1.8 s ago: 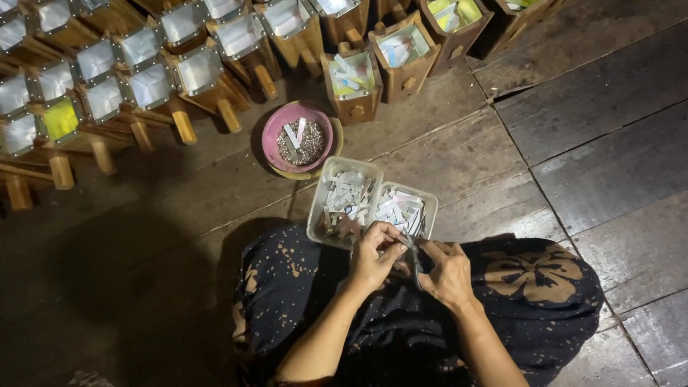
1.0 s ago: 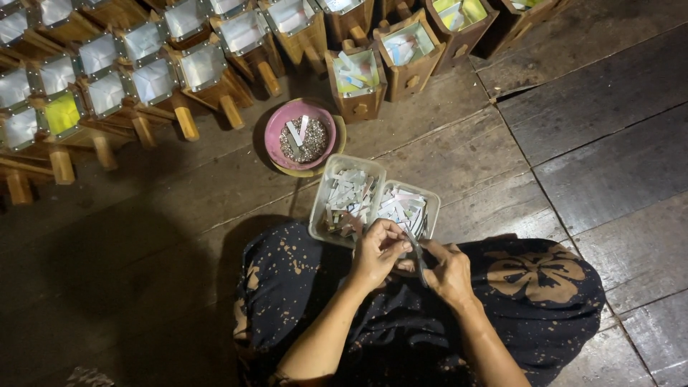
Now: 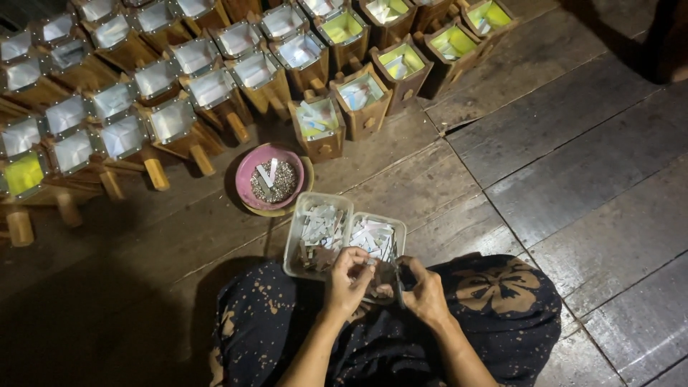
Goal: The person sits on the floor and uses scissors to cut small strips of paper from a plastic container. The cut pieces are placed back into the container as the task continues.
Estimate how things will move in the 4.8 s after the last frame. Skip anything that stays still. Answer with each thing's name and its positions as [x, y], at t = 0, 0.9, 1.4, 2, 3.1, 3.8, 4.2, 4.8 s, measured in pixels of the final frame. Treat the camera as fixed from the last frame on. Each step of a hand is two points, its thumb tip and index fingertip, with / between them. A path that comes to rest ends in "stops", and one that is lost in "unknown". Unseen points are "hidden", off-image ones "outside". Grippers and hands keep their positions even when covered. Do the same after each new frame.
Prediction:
metal scissors: [399, 274] [391, 280] [388, 280] [388, 281] [392, 287] [388, 286] [388, 287] [395, 286]
small white paper strip: [370, 262] [363, 265] [367, 269] [367, 269] [371, 277] stops
left hand: [373, 267]/[368, 258] [372, 269]/[366, 258] [380, 277]/[374, 265] [379, 277]/[374, 266] [372, 271]/[372, 265] [378, 281]/[371, 268] [382, 284]/[373, 272] [377, 279]/[370, 267]
right hand: [380, 292]/[393, 268] [379, 298]/[390, 268] [375, 303]/[384, 274] [375, 304]/[384, 278] [378, 299]/[386, 279] [377, 303]/[387, 279] stops

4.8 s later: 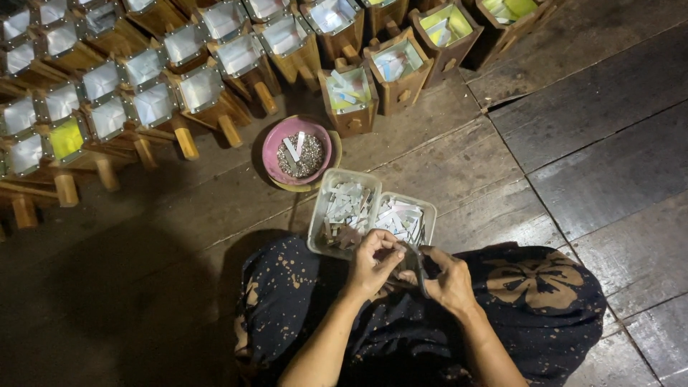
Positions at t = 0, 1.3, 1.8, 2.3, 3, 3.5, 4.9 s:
left hand: [402, 253]/[395, 241] [398, 259]/[391, 239] [366, 233]/[373, 229] [390, 254]/[400, 244] [394, 252]/[400, 232] [403, 251]/[403, 244] [408, 259]/[404, 256]
right hand: [404, 279]/[416, 255] [411, 279]/[415, 257] [416, 265]/[424, 243] [406, 258]/[420, 242] [413, 259]/[424, 245] [401, 275]/[415, 255] [405, 282]/[412, 260]

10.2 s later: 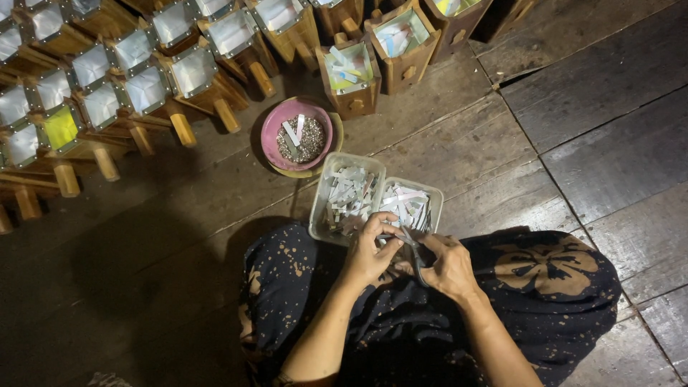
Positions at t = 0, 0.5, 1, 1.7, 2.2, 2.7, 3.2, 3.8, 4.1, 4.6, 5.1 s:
metal scissors: [415, 249] [415, 249] [414, 248] [434, 236] [429, 235] [428, 234] [428, 234] [436, 238] [422, 245] [425, 244] [412, 247]
left hand: [400, 245]/[397, 224] [400, 246]/[397, 225] [399, 245]/[395, 225] [396, 244]/[404, 235] [409, 244]/[409, 240] [406, 256]/[405, 244] [416, 257]/[411, 234] [399, 224]/[403, 213] [395, 229]/[395, 219] [405, 240]/[394, 226] [399, 240]/[397, 227]
right hand: [401, 267]/[414, 243] [404, 269]/[416, 244] [414, 268]/[416, 244] [418, 244]/[430, 225] [415, 246]/[426, 227] [417, 246]/[428, 227] [416, 246]/[428, 227] [409, 242]/[421, 226] [401, 250]/[405, 235] [408, 256]/[414, 238] [399, 268]/[411, 243]

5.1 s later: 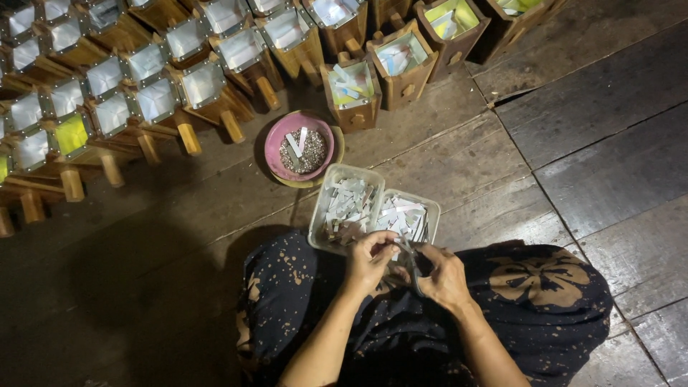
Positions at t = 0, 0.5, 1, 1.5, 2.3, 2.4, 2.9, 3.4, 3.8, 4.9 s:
left hand: [398, 249]/[397, 236] [408, 255]/[408, 245] [407, 254]/[408, 246] [407, 253]/[405, 246] [399, 251]/[399, 237] [398, 252]/[398, 238] [397, 254]/[395, 239] [397, 254]/[395, 240] [396, 247]/[387, 232] [398, 250]/[396, 234]

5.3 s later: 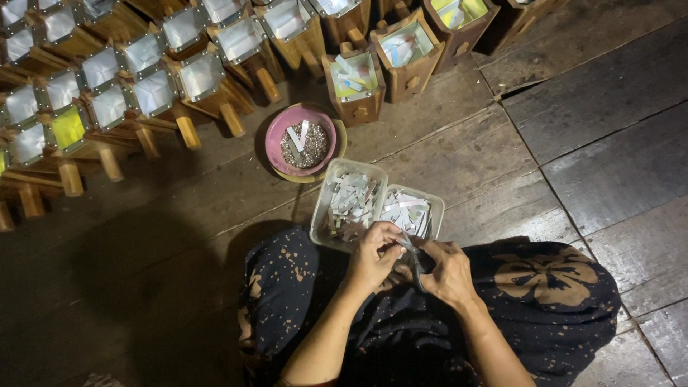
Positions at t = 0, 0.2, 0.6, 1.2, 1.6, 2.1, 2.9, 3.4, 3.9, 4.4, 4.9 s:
metal scissors: [414, 254] [414, 253] [414, 253] [419, 253] [416, 253] [413, 254] [413, 253] [414, 252] [429, 236] [434, 242] [432, 247]
left hand: [403, 248]/[398, 231] [403, 249]/[398, 232] [402, 248]/[396, 231] [404, 247]/[395, 229] [401, 246]/[397, 230] [399, 251]/[396, 230] [399, 251]/[396, 231] [403, 250]/[397, 231] [390, 243]/[403, 228] [400, 265]/[410, 242] [391, 246]/[397, 227]
right hand: [404, 272]/[417, 252] [406, 273]/[417, 252] [410, 272]/[419, 251] [404, 269]/[414, 249] [400, 270]/[410, 250] [406, 271]/[415, 251] [407, 275]/[416, 250] [417, 273]/[418, 249] [417, 251]/[431, 230] [424, 252]/[434, 233] [411, 254]/[420, 238]

